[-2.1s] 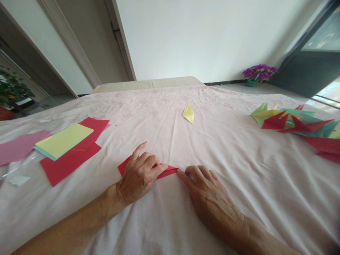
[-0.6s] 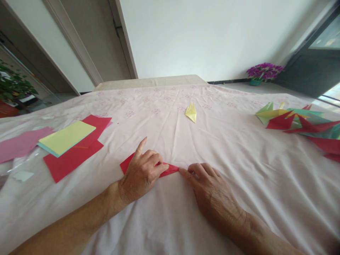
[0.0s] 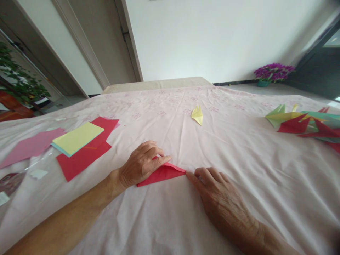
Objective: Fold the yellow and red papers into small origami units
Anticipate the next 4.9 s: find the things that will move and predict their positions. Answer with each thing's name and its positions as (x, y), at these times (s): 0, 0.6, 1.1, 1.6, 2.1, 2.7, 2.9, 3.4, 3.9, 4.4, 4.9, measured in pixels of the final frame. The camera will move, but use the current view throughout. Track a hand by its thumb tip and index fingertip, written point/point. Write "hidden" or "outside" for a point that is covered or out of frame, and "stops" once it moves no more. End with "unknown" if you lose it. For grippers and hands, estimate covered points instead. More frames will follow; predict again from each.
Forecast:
red creased origami paper: (161, 174) (163, 174) (166, 171) (160, 169) (159, 170) (158, 168) (159, 168) (166, 166) (149, 162) (152, 157) (160, 162)
left hand: (159, 158)/(171, 158) (165, 158)/(169, 162) (165, 157)/(169, 160) (161, 159)/(172, 155) (160, 161)/(169, 161) (158, 157)/(166, 157) (157, 157)/(165, 156) (169, 177)/(170, 158) (184, 201)/(185, 167) (175, 197)/(180, 165) (170, 188)/(173, 160)

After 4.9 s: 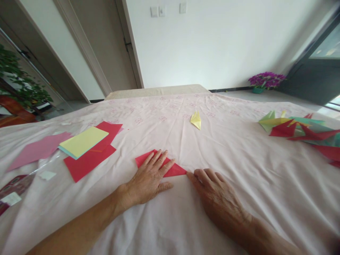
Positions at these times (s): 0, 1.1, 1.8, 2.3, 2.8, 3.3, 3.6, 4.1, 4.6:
red creased origami paper: (162, 163) (163, 167) (155, 168) (170, 197) (179, 189) (179, 185) (177, 190) (174, 201) (179, 181)
left hand: (172, 187)/(174, 161) (162, 175)/(161, 154) (150, 180)/(153, 182) (161, 220)/(164, 223) (170, 239)/(182, 236) (146, 179)/(153, 172) (137, 163)/(148, 160) (169, 171)/(168, 167) (165, 155)/(165, 160)
right hand: (199, 188)/(190, 182) (179, 192)/(182, 169) (176, 170)/(176, 155) (181, 177)/(175, 168) (192, 166)/(189, 171) (195, 164)/(187, 162) (194, 168)/(185, 164) (188, 172)/(179, 170) (196, 167)/(205, 148)

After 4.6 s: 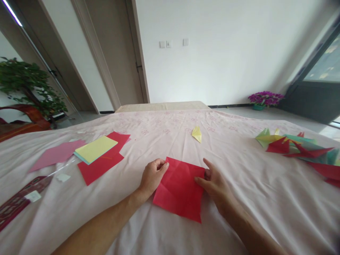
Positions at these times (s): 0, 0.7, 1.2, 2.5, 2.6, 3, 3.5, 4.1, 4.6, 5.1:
red creased origami paper: (180, 189) (187, 198) (186, 198) (178, 199) (178, 199) (193, 199) (196, 196) (193, 205) (189, 207) (190, 206)
left hand: (168, 164)/(168, 168) (175, 181)/(177, 177) (176, 184)/(180, 176) (169, 174)/(174, 167) (169, 174)/(174, 166) (176, 178)/(176, 168) (178, 183)/(180, 173) (172, 180)/(176, 177) stops
right hand: (195, 176)/(204, 159) (198, 182)/(208, 165) (194, 183)/(189, 182) (191, 191)/(179, 180) (192, 191)/(178, 179) (192, 174)/(183, 178) (198, 177)/(188, 176) (207, 191)/(193, 184) (200, 196)/(185, 183) (200, 197)/(184, 185)

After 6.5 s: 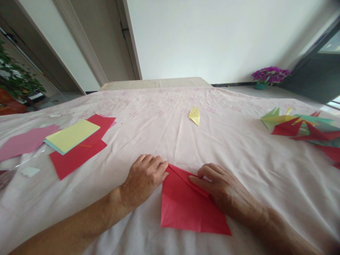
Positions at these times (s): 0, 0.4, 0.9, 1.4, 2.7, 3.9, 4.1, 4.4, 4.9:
red creased origami paper: (189, 203) (189, 202) (188, 203) (190, 201) (183, 209) (184, 199) (169, 203) (155, 176) (163, 175)
left hand: (165, 172)/(168, 166) (163, 169)/(166, 164) (172, 178)/(166, 166) (167, 177)/(166, 166) (183, 192)/(186, 172) (161, 190)/(160, 171) (155, 187)/(159, 162) (154, 152)/(164, 155) (176, 167)/(175, 160)
right hand: (198, 184)/(190, 184) (200, 187)/(193, 185) (204, 192)/(191, 182) (205, 194)/(194, 187) (190, 186)/(184, 180) (221, 207)/(210, 203) (208, 233)/(197, 234) (201, 216)/(177, 204) (199, 197)/(183, 186)

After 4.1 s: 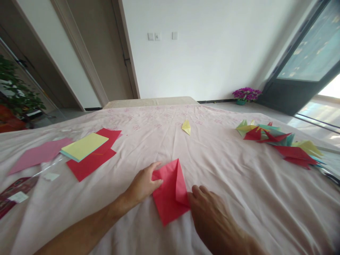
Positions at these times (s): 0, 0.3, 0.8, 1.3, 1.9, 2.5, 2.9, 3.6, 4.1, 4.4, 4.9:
red creased origami paper: (170, 190) (159, 171) (164, 171) (163, 168) (165, 173) (164, 173) stops
left hand: (159, 180)/(161, 162) (157, 154)/(165, 156) (174, 165)/(172, 160) (179, 167)/(181, 158) (173, 165)/(173, 166) (173, 170)/(177, 169) (173, 169)/(176, 170) (171, 169)/(175, 168) (160, 170)/(167, 168) (156, 172)/(166, 169) (166, 173)/(163, 174)
right hand: (198, 206)/(191, 209) (192, 192)/(176, 187) (192, 184)/(180, 178) (194, 185)/(184, 179) (195, 181)/(184, 176) (195, 183)/(184, 174) (196, 183)/(186, 177) (194, 182)/(184, 175) stops

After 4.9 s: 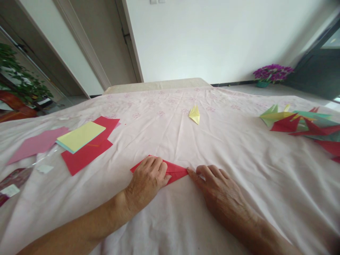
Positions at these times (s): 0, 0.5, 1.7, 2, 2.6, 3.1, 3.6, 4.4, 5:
red creased origami paper: (162, 171) (160, 170) (156, 175) (156, 174) (143, 166) (138, 161) (147, 151) (153, 150) (154, 150)
left hand: (167, 172)/(163, 173) (170, 186)/(174, 168) (155, 188)/(153, 160) (140, 162)/(148, 154) (135, 152)/(136, 156) (126, 148)/(124, 161) (127, 152)/(130, 163) (130, 156)/(132, 164) (130, 156)/(133, 163)
right hand: (201, 184)/(189, 175) (202, 184)/(190, 175) (170, 196)/(174, 170) (190, 189)/(195, 166) (152, 179)/(167, 146) (151, 177)/(166, 144) (168, 155)/(166, 149) (177, 147)/(174, 151) (174, 150)/(173, 152)

